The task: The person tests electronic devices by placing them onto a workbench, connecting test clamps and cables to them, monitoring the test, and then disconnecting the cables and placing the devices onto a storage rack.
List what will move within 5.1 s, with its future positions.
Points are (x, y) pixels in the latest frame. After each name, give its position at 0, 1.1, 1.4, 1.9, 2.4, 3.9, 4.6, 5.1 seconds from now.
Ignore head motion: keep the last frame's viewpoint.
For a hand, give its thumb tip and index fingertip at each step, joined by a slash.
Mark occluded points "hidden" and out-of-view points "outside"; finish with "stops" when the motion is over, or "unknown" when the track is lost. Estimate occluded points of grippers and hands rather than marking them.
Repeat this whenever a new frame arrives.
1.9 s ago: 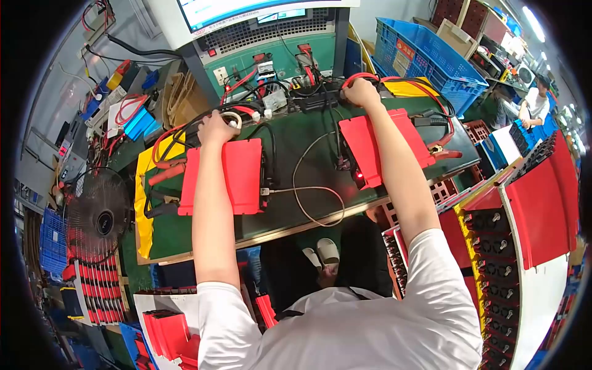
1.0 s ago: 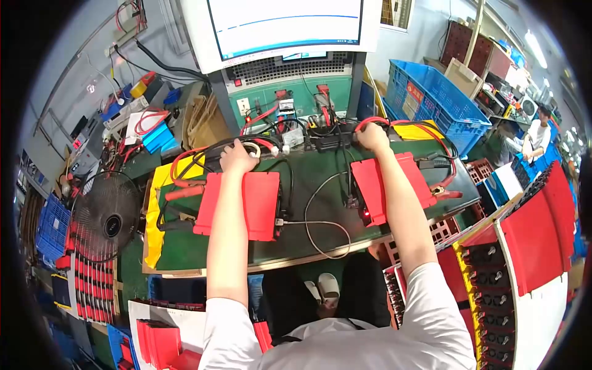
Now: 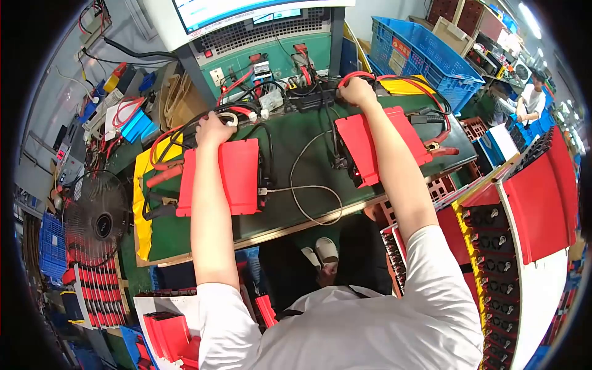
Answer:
left hand: (235, 132)/(211, 112) (235, 136)/(218, 117) (237, 127)/(217, 119) (235, 136)/(217, 121) (234, 135)/(222, 126) stops

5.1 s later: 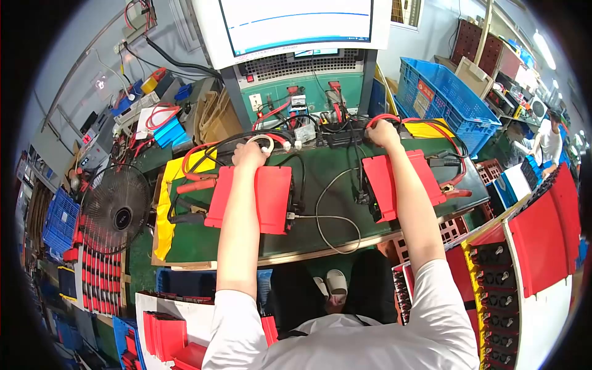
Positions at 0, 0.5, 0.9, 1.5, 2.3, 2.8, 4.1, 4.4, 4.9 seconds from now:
red inverter box: (402, 185) (402, 185) (402, 185) (402, 185) (402, 185) (402, 185) (388, 186) stops
black test clamp: (443, 161) (443, 161) (443, 161) (443, 161) (443, 161) (443, 161) (443, 161) (439, 164) (433, 168)
black power plug with cord: (362, 197) (362, 197) (362, 197) (362, 197) (362, 197) (362, 197) (362, 197) (362, 197) (342, 190)
left hand: (269, 155)/(257, 152) (268, 155)/(258, 151) (270, 157)/(250, 137) (257, 206)/(255, 195) (279, 267)/(247, 261) (274, 270)/(250, 260) (339, 236)/(342, 225) (350, 220)/(338, 222) (348, 185)/(346, 180)
right hand: (369, 129)/(375, 130) (369, 130)/(375, 130) (375, 105)/(381, 105) (396, 193)/(395, 186) (398, 194)/(395, 189) (398, 195)/(396, 189) (364, 220)/(366, 202) (423, 175)/(420, 162) (440, 173)/(434, 159)

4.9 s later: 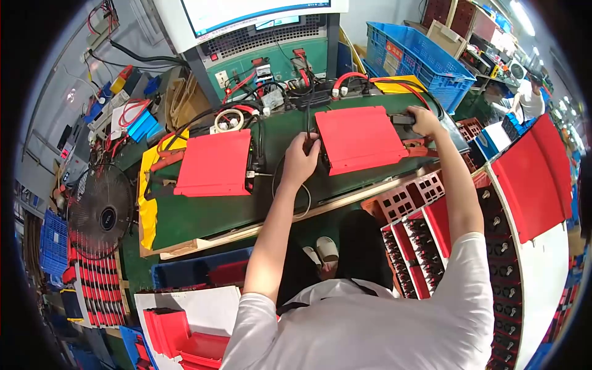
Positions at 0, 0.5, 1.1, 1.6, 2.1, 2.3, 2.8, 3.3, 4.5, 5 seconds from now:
red inverter box: (359, 139) (359, 139) (359, 139) (359, 139) (359, 138) (367, 137) (375, 159) (556, 255) (569, 239) (567, 230)
black test clamp: (405, 119) (415, 110) (414, 123) stops
red test clamp: (419, 148) (419, 148) (415, 148) (426, 134) (425, 151) stops
black power plug with cord: (310, 142) (295, 141) (292, 147) (296, 144) stops
left hand: (318, 141)/(315, 137) (303, 138)/(300, 139) (298, 138)/(291, 130) (324, 147)/(317, 163) (343, 164)/(323, 171) (342, 164)/(323, 170) (339, 170)/(322, 170) (329, 162)/(320, 175) (334, 167)/(323, 178) (334, 165)/(324, 175)
right hand: (414, 124)/(406, 111) (416, 120)/(424, 107) (424, 130)/(424, 140) (439, 126)/(433, 135) (370, 110)/(381, 113) (386, 112)/(396, 109) (406, 165)/(419, 147) (553, 280)/(574, 262) (573, 240)/(569, 257) (568, 230)/(567, 249)

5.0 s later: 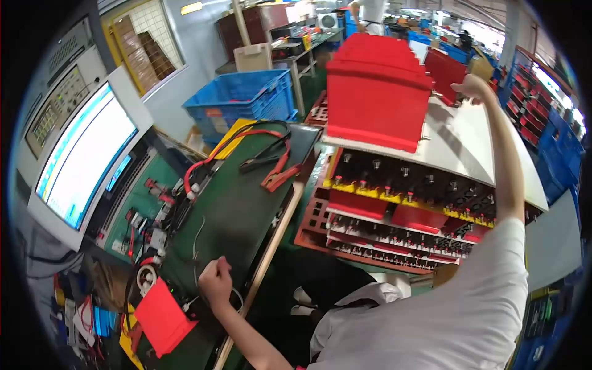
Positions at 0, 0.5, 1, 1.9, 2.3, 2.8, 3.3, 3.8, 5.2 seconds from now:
red inverter box: outside outside outside outside (226, 261) (235, 234) (236, 216) (237, 216) (231, 216)
black power plug with cord: (192, 262) (192, 262) (192, 262) (192, 262) (192, 262) (192, 262) (193, 256) (208, 257) (208, 245)
left hand: (221, 257)/(224, 268) (228, 325)/(235, 335) outside outside (230, 275)/(234, 280) (232, 260)/(247, 271) (188, 251)/(171, 255) (215, 256)/(205, 253) (215, 246)/(194, 239)
right hand: (452, 84)/(467, 94) (380, 183)/(366, 180) (238, 229)/(248, 222) (247, 276)/(246, 274) (266, 242)/(255, 237) (271, 245)/(255, 224) (261, 227)/(248, 212) (259, 230)/(246, 221) (251, 234)/(241, 229)

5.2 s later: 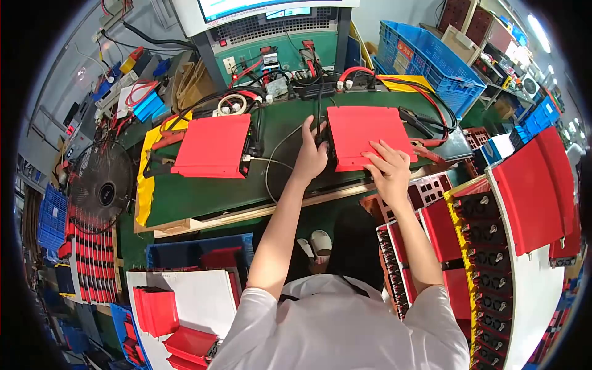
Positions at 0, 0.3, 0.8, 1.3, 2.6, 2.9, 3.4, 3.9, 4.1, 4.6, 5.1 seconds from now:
red inverter box: (370, 137) (370, 136) (355, 129) (363, 129) (361, 125) (359, 125) (356, 125) (357, 127) (367, 131) stops
black test clamp: (415, 121) (415, 121) (415, 121) (415, 121) (407, 125) (416, 126) (404, 129) (400, 127) (403, 124) (411, 119) (419, 115)
red test clamp: (426, 150) (426, 150) (415, 146) (419, 161) (428, 149) stops
left hand: (325, 142)/(314, 119) (368, 155)/(366, 138) (335, 146)/(343, 135) (341, 149)/(341, 138) (316, 131)/(310, 118) (312, 129)/(302, 116) (314, 129)/(291, 115) (310, 134)/(287, 114) (305, 128)/(296, 118) (311, 140)/(307, 129) (248, 180)/(231, 159)
right hand: (367, 166)/(366, 154) (408, 164)/(410, 138) (429, 166)/(430, 138) (423, 172)/(425, 154) (414, 141)/(426, 125) (425, 134)/(429, 119) (418, 137)/(417, 126) (413, 133)/(412, 122) (418, 127)/(419, 114) (399, 108)/(404, 96) (274, 168)/(275, 154)

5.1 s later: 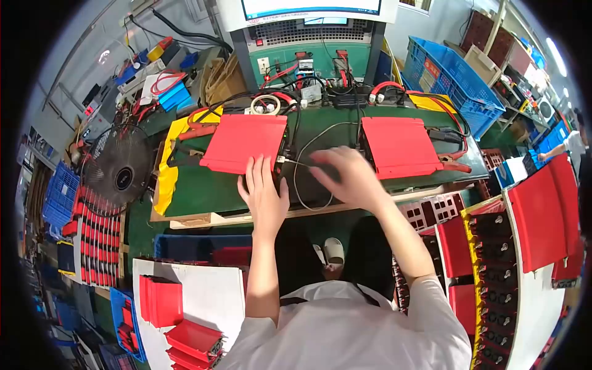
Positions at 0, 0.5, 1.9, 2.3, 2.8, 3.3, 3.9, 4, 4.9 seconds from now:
gray USB cable: (310, 185) (301, 196) (310, 182) (312, 173) (334, 181) stops
left hand: (282, 181)/(268, 158) (280, 180)/(268, 157) (351, 140)/(352, 134) (351, 138)/(354, 135) (350, 138)/(352, 134) (346, 149)/(346, 147) stops
right hand: (316, 171)/(317, 158) (286, 164)/(287, 157) (375, 172)/(381, 156) (376, 172)/(381, 159) (378, 174)/(381, 160) (392, 214)/(393, 186) (408, 303)/(410, 295) (406, 303)/(408, 294) (418, 309)/(423, 294)

